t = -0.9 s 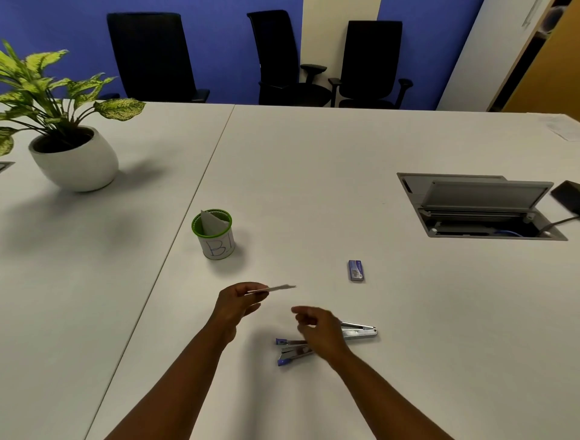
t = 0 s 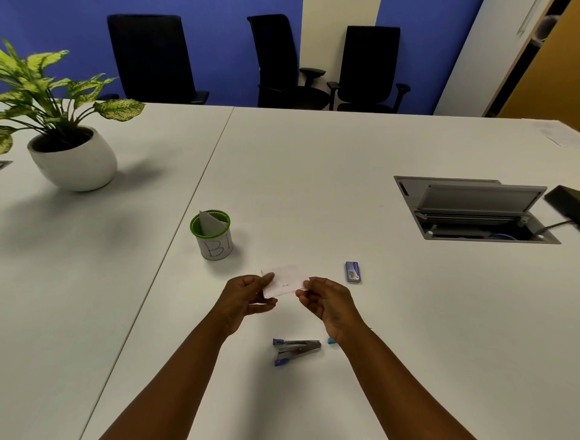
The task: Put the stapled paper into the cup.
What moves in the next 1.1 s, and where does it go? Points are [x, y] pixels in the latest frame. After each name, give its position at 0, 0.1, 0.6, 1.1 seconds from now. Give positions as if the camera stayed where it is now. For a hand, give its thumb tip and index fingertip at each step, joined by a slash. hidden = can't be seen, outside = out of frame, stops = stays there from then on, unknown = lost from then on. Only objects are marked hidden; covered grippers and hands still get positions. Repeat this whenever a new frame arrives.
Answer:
small stapled white paper: [284, 280] [284, 279] [262, 246] [210, 212]
left hand: [270, 274]/[273, 286] [271, 276]/[268, 288] [214, 267]/[209, 254] [200, 262]/[201, 234]
right hand: [303, 285]/[303, 283] [301, 285]/[302, 284] [280, 252]/[282, 248] [224, 211]/[223, 209]

